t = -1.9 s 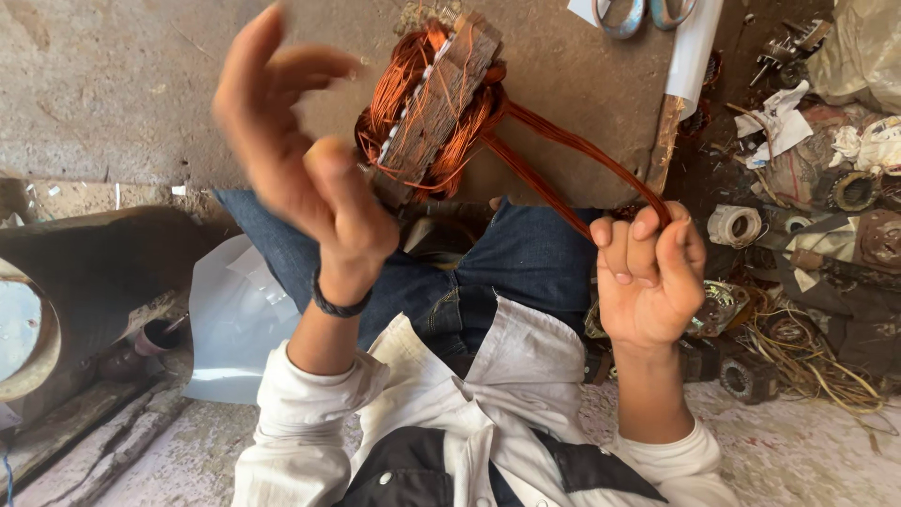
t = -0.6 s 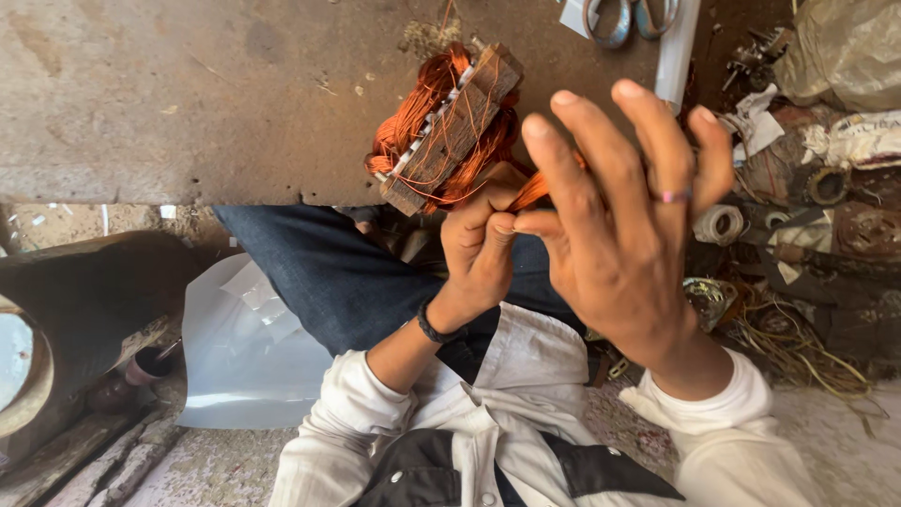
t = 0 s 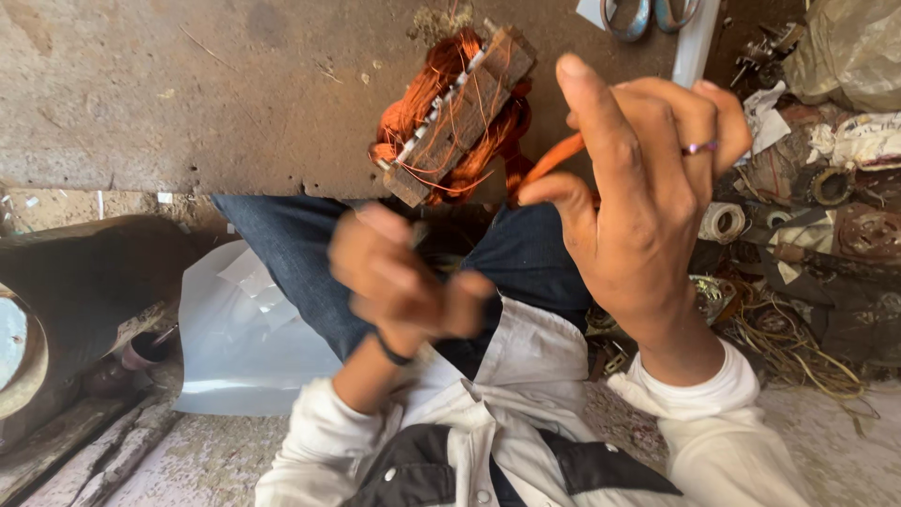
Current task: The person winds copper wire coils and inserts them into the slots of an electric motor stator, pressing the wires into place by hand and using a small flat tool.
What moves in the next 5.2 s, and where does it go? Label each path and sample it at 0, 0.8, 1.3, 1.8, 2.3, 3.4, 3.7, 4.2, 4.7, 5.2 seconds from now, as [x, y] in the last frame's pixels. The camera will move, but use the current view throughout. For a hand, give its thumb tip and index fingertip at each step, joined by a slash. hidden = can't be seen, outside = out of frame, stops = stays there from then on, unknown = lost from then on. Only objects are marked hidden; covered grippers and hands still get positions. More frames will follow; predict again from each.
motor stator with copper windings: [455, 117] [455, 117] [495, 128] [497, 119] [491, 114] [501, 119] [486, 117] [482, 115] [475, 120] [475, 119]
copper wire coil loop: [552, 158] [566, 110] [566, 100] [577, 133] [577, 131] [573, 122] [569, 130] [561, 129] stops
left hand: [495, 275]/[388, 243] [343, 128]/[349, 123] [457, 137]/[460, 157] [461, 147]/[474, 151] [437, 149]/[460, 151] [425, 141]/[411, 127] [407, 112]/[420, 97] [399, 114]/[419, 96] [381, 125]/[403, 116] [379, 120]/[403, 110]
right hand: [512, 191]/[572, 64] [557, 154]/[573, 42] [560, 137]/[577, 32] [582, 127]/[617, 102] [531, 222]/[542, 146] [520, 99]/[528, 121] [533, 123]/[523, 115] [510, 135]/[515, 131] [497, 156]/[507, 148] [504, 151]/[511, 147]

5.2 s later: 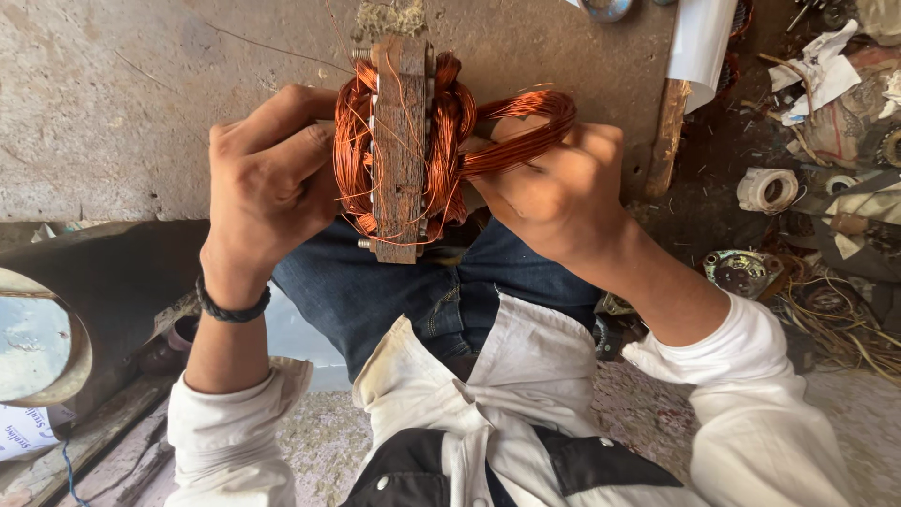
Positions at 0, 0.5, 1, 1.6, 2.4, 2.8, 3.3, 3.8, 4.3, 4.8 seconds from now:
small white insulation strip: hidden hidden hidden hidden [566, 200] [557, 227] hidden hidden hidden hidden
left hand: [334, 141]/[354, 130] [349, 143]/[359, 125] [342, 134]/[352, 127] [335, 152]/[353, 140] [345, 145]/[354, 131] [353, 151]/[350, 141] [337, 147]/[347, 139] [338, 145]/[354, 129] [348, 146]/[354, 133] [351, 143]/[352, 132]
right hand: [470, 160]/[478, 155] [468, 162]/[477, 155] [465, 166]/[484, 157] [551, 49]/outside [574, 200]/[566, 190] [570, 206]/[557, 201] [469, 161]/[474, 155] [459, 170]/[477, 168] [473, 169]/[490, 171] [462, 154]/[480, 157]

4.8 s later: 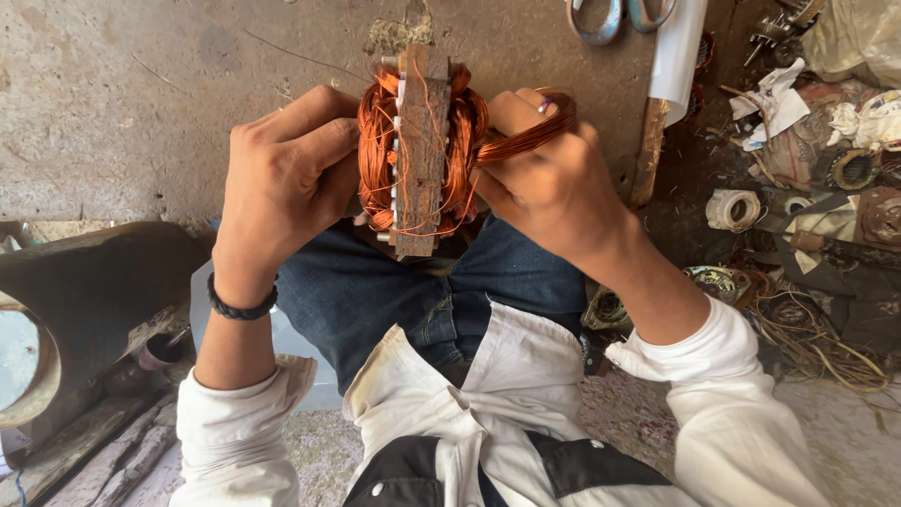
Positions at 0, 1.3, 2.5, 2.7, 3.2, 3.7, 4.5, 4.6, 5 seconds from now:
motor stator with copper windings: [421, 151] [417, 155] [422, 149] [426, 161] [421, 147] [410, 144] [414, 136] [410, 138] [415, 132]
copper wire coil loop: [532, 130] [525, 135] [498, 109] [498, 109] [498, 109] [498, 109] [479, 235] [478, 241] [478, 248]
left hand: [364, 147]/[367, 136] [361, 152]/[369, 136] [368, 167]/[370, 146] [368, 184]/[379, 184] [348, 158]/[378, 146] [361, 147]/[375, 137] [358, 145]/[358, 128] [361, 141]/[362, 125] [357, 138]/[350, 122]
right hand: [469, 162]/[488, 165] [447, 161]/[470, 158] [415, 242]/[417, 207] [440, 210]/[430, 200] [445, 182]/[435, 184] [520, 166]/[539, 124] [487, 140]/[491, 123] [488, 140]/[493, 135] [468, 153]/[480, 145]

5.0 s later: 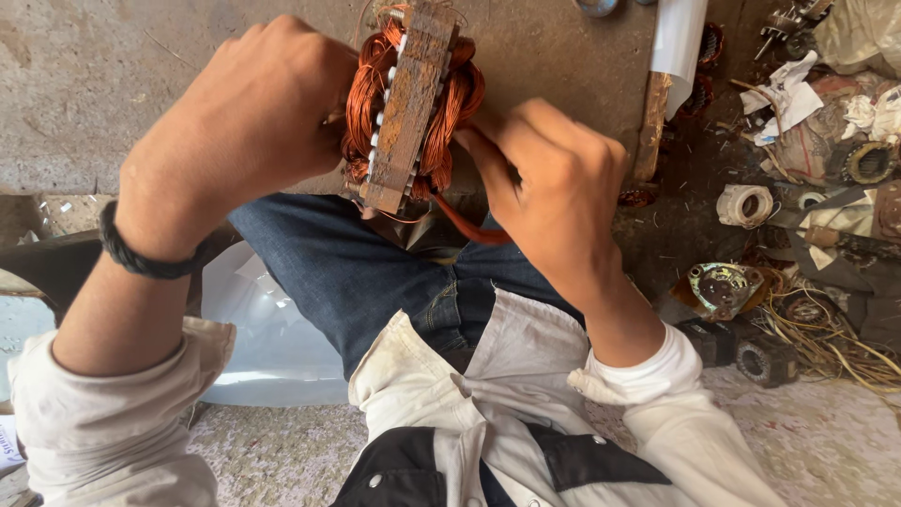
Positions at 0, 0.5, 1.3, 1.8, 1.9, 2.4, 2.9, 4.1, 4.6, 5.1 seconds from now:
copper wire coil loop: [472, 225] [456, 223] [463, 240] [459, 244] [461, 245] [463, 253] [467, 245] [467, 243] [477, 244] [477, 244]
left hand: [353, 117]/[345, 101] [351, 124]/[360, 90] [359, 145]/[362, 105] [360, 135]/[350, 116] [354, 136]/[342, 116] [360, 135]/[360, 108] [347, 136]/[356, 115] [354, 135]/[350, 109] [343, 131]/[348, 109] [355, 136]/[358, 111]
right hand: [463, 131]/[475, 123] [454, 144]/[459, 135] [455, 148]/[455, 142] [458, 143]/[459, 141] [460, 141]/[456, 134] [456, 149]/[453, 140] [438, 182]/[445, 173] [436, 190]/[442, 183] [468, 148]/[485, 137] [461, 142]/[482, 130]

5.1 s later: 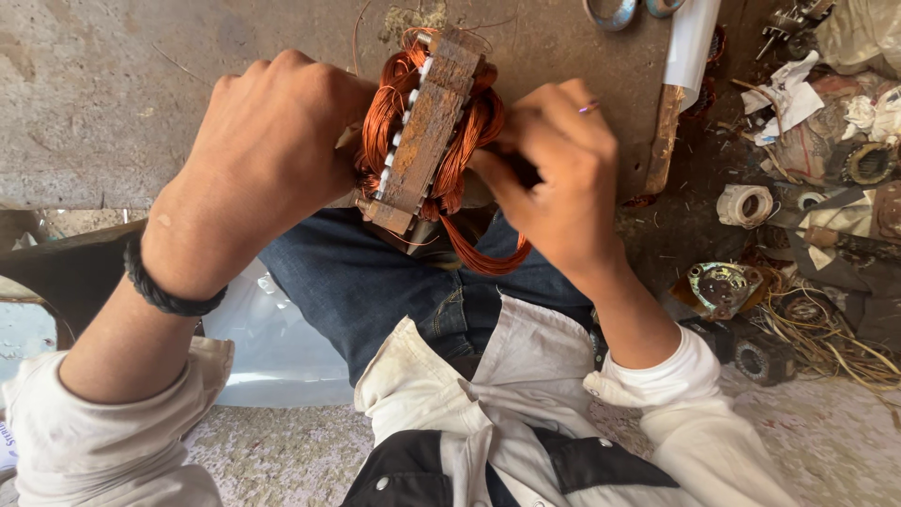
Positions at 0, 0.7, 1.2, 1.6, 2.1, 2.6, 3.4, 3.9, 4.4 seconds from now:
motor stator with copper windings: [427, 134] [424, 121] [409, 123] [417, 139] [438, 141] [433, 141] [441, 149] stops
copper wire coil loop: [489, 253] [529, 115] [529, 115] [529, 115] [527, 107] [530, 112] [550, 79] [556, 88] [560, 82]
left hand: [365, 143]/[368, 119] [386, 142]/[396, 125] [398, 121]/[357, 67] [411, 115]/[373, 94] [417, 121]/[405, 95] [411, 115]/[410, 82] [378, 109]/[405, 90] [379, 103]/[396, 84] [384, 94]/[400, 87]
right hand: [472, 150]/[494, 139] [467, 184]/[463, 189] [408, 234]/[434, 197] [591, 75]/[553, 45] [562, 68]/[565, 132] [586, 73]/[581, 91] [509, 128]/[519, 131] [503, 135]/[494, 121] [498, 142]/[493, 125]

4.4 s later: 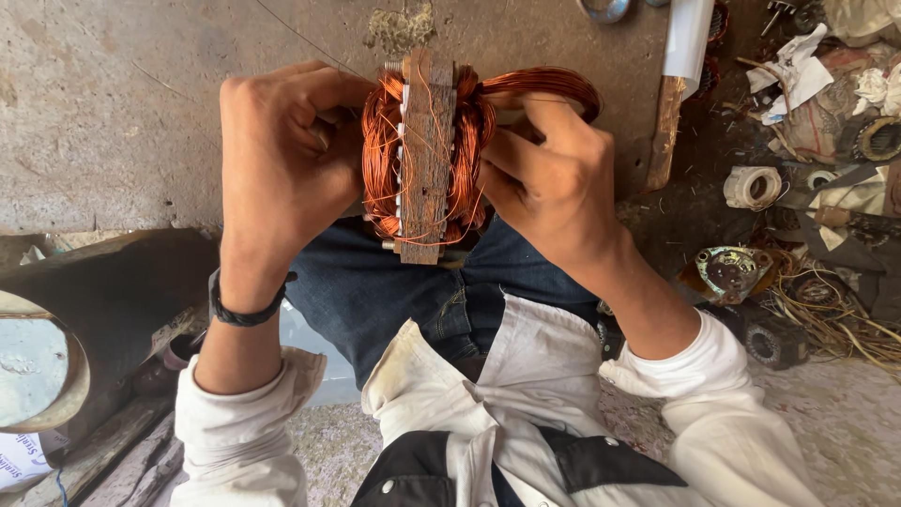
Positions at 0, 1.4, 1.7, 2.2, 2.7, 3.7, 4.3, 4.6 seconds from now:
motor stator with copper windings: [425, 158] [415, 134] [431, 138] [426, 145] [418, 153] [416, 140] [420, 146] [413, 150]
copper wire coil loop: [543, 89] [516, 96] [526, 96] [533, 106] [541, 95] [523, 82] [485, 134] [472, 126]
left hand: [365, 112]/[380, 104] [408, 112]/[387, 101] [413, 121]/[398, 94] [402, 124]/[385, 101] [396, 126]/[379, 115] [396, 124]/[382, 107] [379, 117]/[349, 112] [384, 185]/[391, 180]
right hand: [484, 153]/[477, 137] [531, 45]/[542, 96] [549, 61]/[571, 121] [578, 78]/[572, 114] [480, 160]/[483, 165] [595, 91]/[577, 36] [483, 180]/[484, 183] [464, 171]/[474, 182]

